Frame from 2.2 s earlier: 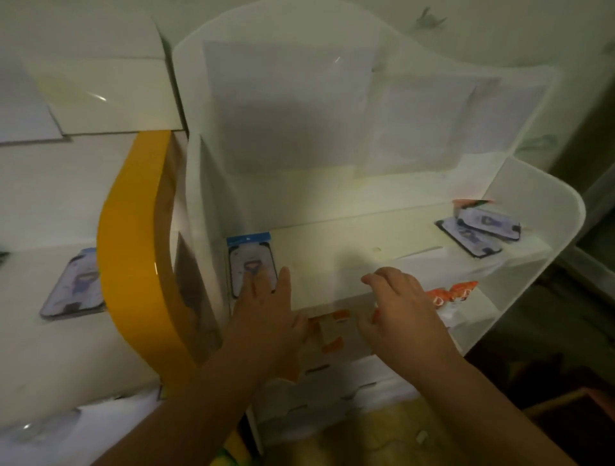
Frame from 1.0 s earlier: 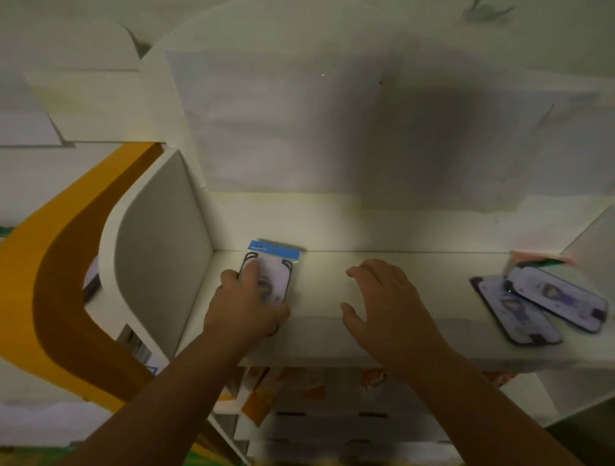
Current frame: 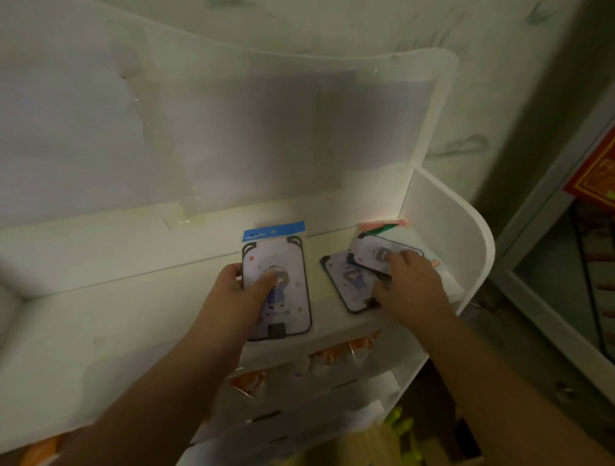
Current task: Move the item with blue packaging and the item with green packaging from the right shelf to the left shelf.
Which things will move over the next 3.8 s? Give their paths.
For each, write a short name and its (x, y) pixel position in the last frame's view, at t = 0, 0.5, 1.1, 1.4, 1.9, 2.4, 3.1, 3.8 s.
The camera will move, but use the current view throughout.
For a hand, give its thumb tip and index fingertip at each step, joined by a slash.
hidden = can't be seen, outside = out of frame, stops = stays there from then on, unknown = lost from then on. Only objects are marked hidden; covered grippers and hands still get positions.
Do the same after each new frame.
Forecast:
purple cartoon card holder in blue-topped packaging: (277, 285) (284, 281) (252, 290) (147, 323) outside hidden outside outside
purple cartoon card holder in blue-topped packaging: (386, 257) (387, 256) (362, 272) (269, 301) outside hidden outside outside
left hand: (274, 268)/(261, 266) (282, 261)/(268, 259) (244, 276)/(236, 273) (105, 308)/(108, 307) unknown
right hand: (375, 282)/(387, 258) (382, 284)/(404, 245) (371, 264)/(365, 268) (284, 295)/(279, 292) outside unknown

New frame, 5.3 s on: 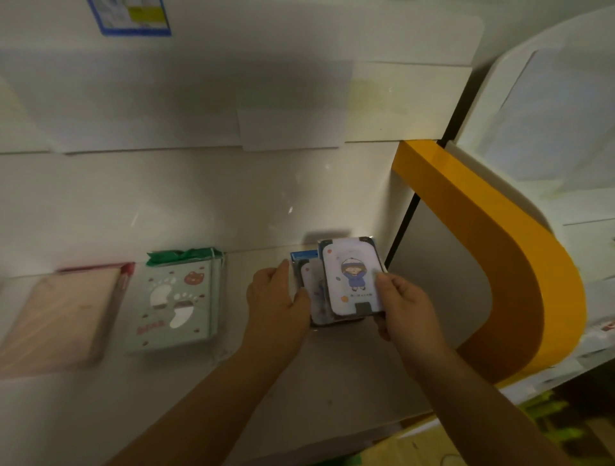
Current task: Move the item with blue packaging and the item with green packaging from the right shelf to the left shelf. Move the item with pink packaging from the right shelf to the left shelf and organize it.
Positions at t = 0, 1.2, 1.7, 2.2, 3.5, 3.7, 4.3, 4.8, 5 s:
purple cartoon card holder in blue-topped packaging: (353, 277) (328, 287) (334, 284) stops
left hand: (301, 286)/(290, 263) (269, 302)/(264, 273) (300, 301)/(294, 266) outside outside outside outside outside outside
right hand: (382, 276)/(364, 281) (352, 282)/(353, 292) (356, 285)/(361, 263) outside outside outside outside outside outside

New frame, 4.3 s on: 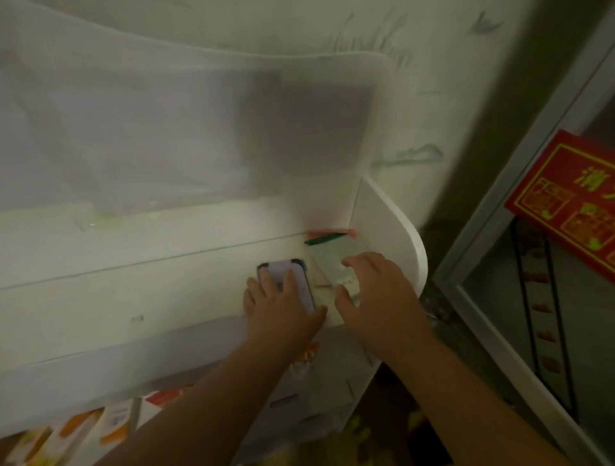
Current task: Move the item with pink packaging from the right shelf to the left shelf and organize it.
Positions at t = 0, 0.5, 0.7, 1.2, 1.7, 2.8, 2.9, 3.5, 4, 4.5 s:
purple cartoon card holder in blue-topped packaging: (288, 285) (274, 283) (268, 284) (259, 279) (259, 286) outside outside hidden hidden hidden
green footprint-print item in green-topped packaging: (338, 261) (338, 261) (338, 261) (339, 263) (341, 273) (166, 334) (88, 375) outside hidden outside
left hand: (326, 302)/(287, 266) (301, 304)/(262, 254) (289, 280)/(256, 256) (262, 266)/(237, 246) (262, 276)/(234, 247) outside outside unknown
right hand: (336, 285)/(343, 256) (348, 276)/(357, 245) (343, 275)/(356, 244) (319, 286)/(358, 249) (324, 298)/(362, 237) (170, 340)/(164, 328) (84, 390)/(61, 393) unknown

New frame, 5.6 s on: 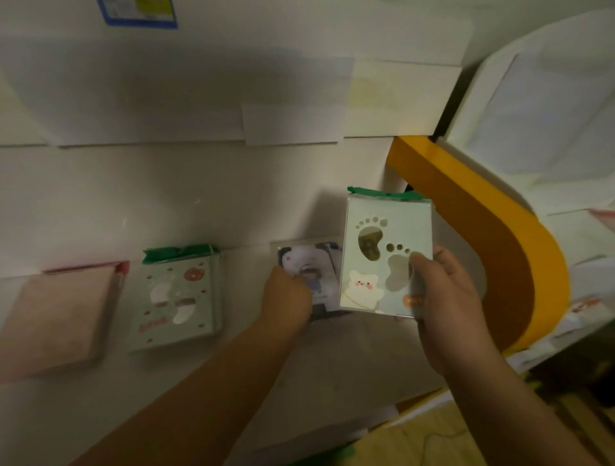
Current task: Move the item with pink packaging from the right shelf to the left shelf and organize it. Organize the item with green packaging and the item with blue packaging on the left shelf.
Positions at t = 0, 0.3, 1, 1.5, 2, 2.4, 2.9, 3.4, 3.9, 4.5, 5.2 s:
purple cartoon card holder in blue-topped packaging: (311, 279) (320, 278) (322, 278) (327, 279) (332, 279) stops
green footprint-print item in green-topped packaging: (386, 254) (395, 259) (389, 261) (274, 267) (178, 290) (179, 294) (185, 290) stops
left hand: (315, 269)/(312, 280) (308, 274)/(308, 277) (309, 274)/(298, 264) (177, 280)/(187, 252) (59, 311)/(81, 283) (70, 304)/(84, 276) (128, 289)/(129, 259) (307, 253)/(299, 205) outside outside outside
right hand: (415, 254)/(405, 242) (425, 258)/(414, 246) (419, 257)/(409, 247) (308, 259)/(292, 254) (204, 275)/(201, 278) (204, 290)/(211, 283) (205, 292)/(230, 250) (378, 277)/(388, 220) outside outside outside

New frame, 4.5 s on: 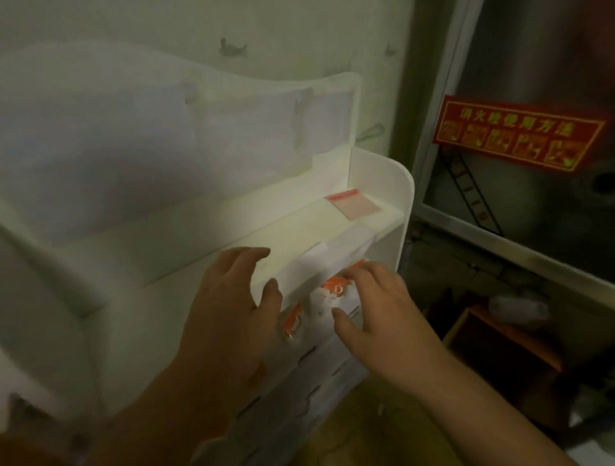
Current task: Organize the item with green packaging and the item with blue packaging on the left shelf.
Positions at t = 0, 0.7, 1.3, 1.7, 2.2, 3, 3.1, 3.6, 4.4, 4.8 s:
pink quilted item in pink-topped packaging: (353, 204) (353, 204) (353, 204) (353, 206) (350, 204) (237, 274) (200, 311) outside outside outside
left hand: (273, 280)/(269, 248) (329, 205)/(323, 188) (341, 188)/(333, 173) (342, 190)/(334, 176) (333, 192)/(325, 179) (169, 335)/(139, 301) (83, 430)/(43, 389) unknown
right hand: (330, 306)/(335, 268) (360, 217)/(364, 200) (345, 210)/(360, 194) (351, 214)/(362, 190) (360, 186)/(359, 186) (265, 249)/(255, 245) (229, 287)/(216, 280) outside outside outside

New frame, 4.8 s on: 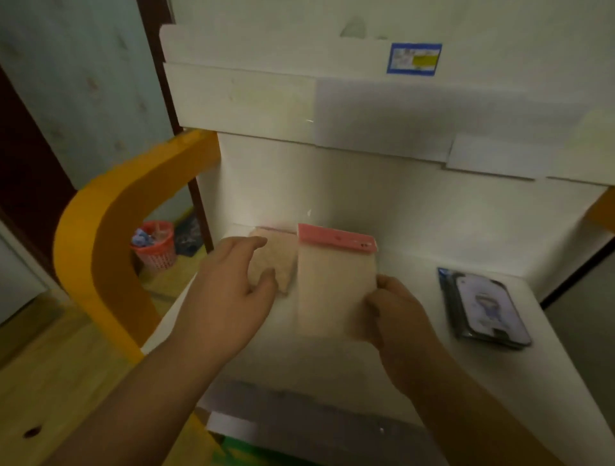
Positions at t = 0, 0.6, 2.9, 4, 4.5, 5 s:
pink quilted item in pink-topped packaging: (336, 282) (324, 265) (267, 259) (251, 265) (258, 258) (263, 260)
stack of pink quilted packaged items: (275, 258) (275, 258) (275, 258) (255, 251) (260, 264) (264, 267)
left hand: (272, 268)/(269, 236) (253, 258)/(256, 229) (252, 255)/(245, 258) (246, 282)/(242, 249) (246, 253)/(247, 241) (253, 246)/(242, 252)
right hand: (368, 296)/(355, 280) (365, 245)/(280, 265) (274, 264)/(281, 260) (257, 277)/(274, 250) (272, 250)/(276, 246) (263, 264)/(278, 265)

